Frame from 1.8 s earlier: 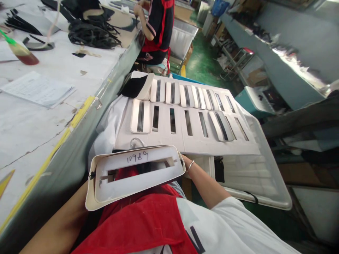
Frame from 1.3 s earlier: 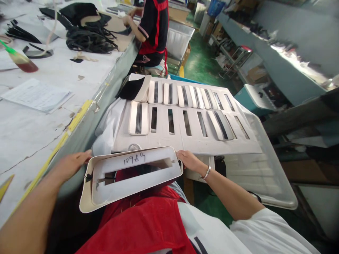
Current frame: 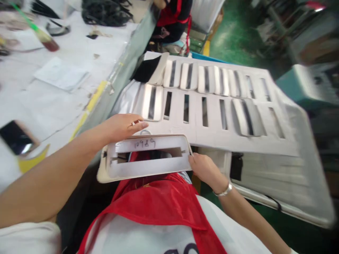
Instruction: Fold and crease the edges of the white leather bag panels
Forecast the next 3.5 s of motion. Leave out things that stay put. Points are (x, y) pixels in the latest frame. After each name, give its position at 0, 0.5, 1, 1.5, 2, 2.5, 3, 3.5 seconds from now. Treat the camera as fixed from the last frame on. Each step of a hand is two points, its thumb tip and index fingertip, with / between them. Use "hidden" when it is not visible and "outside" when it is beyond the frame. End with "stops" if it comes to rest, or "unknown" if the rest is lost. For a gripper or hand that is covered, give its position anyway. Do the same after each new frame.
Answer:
white-rimmed bag body with slotted insert marked 10989: (145, 157) (152, 156) (146, 160) (149, 162) (149, 156) (156, 156) stops
left hand: (149, 127)/(144, 129) (107, 152)/(106, 157) unknown
right hand: (194, 162)/(194, 165) (200, 162)/(196, 162) (197, 159)/(196, 162) (192, 159)/(193, 163) (191, 156)/(192, 161) (193, 156)/(195, 157) stops

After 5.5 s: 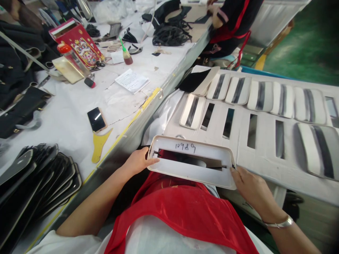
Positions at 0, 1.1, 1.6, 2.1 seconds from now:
white-rimmed bag body with slotted insert marked 10989: (191, 161) (183, 162) (184, 162) (186, 163)
left hand: (158, 159)/(150, 157) (154, 154)/(146, 160) (217, 149)/(210, 148) (218, 149)/(210, 148)

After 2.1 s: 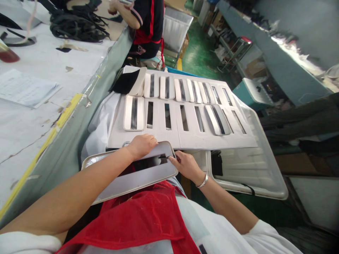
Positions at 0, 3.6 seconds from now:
white-rimmed bag body with slotted insert marked 10989: (132, 171) (143, 168)
right hand: (171, 157)/(177, 162) (152, 136)/(151, 132)

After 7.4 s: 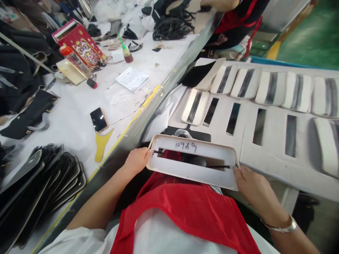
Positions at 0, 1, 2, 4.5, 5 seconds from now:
white-rimmed bag body with slotted insert marked 10989: (193, 161) (186, 160) (185, 162) hidden hidden
cream bag panel with black stripe and flap: (194, 107) (194, 107) (194, 107) (196, 101) (203, 86)

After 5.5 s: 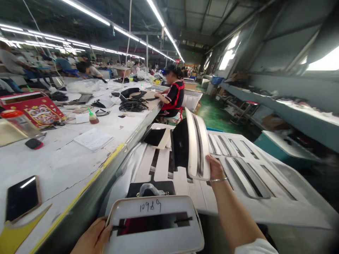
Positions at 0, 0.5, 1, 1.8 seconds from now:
white-rimmed bag body with slotted insert marked 10989: (154, 224) (150, 225) (151, 232) (153, 232)
cream bag panel with black stripe and flap: (198, 145) (172, 154) (146, 176) (148, 198)
left hand: (110, 225)/(111, 230) (107, 226)/(98, 242) stops
right hand: (204, 155)/(201, 153) (215, 176)/(208, 165) (195, 181)/(189, 173) (185, 187)/(179, 186)

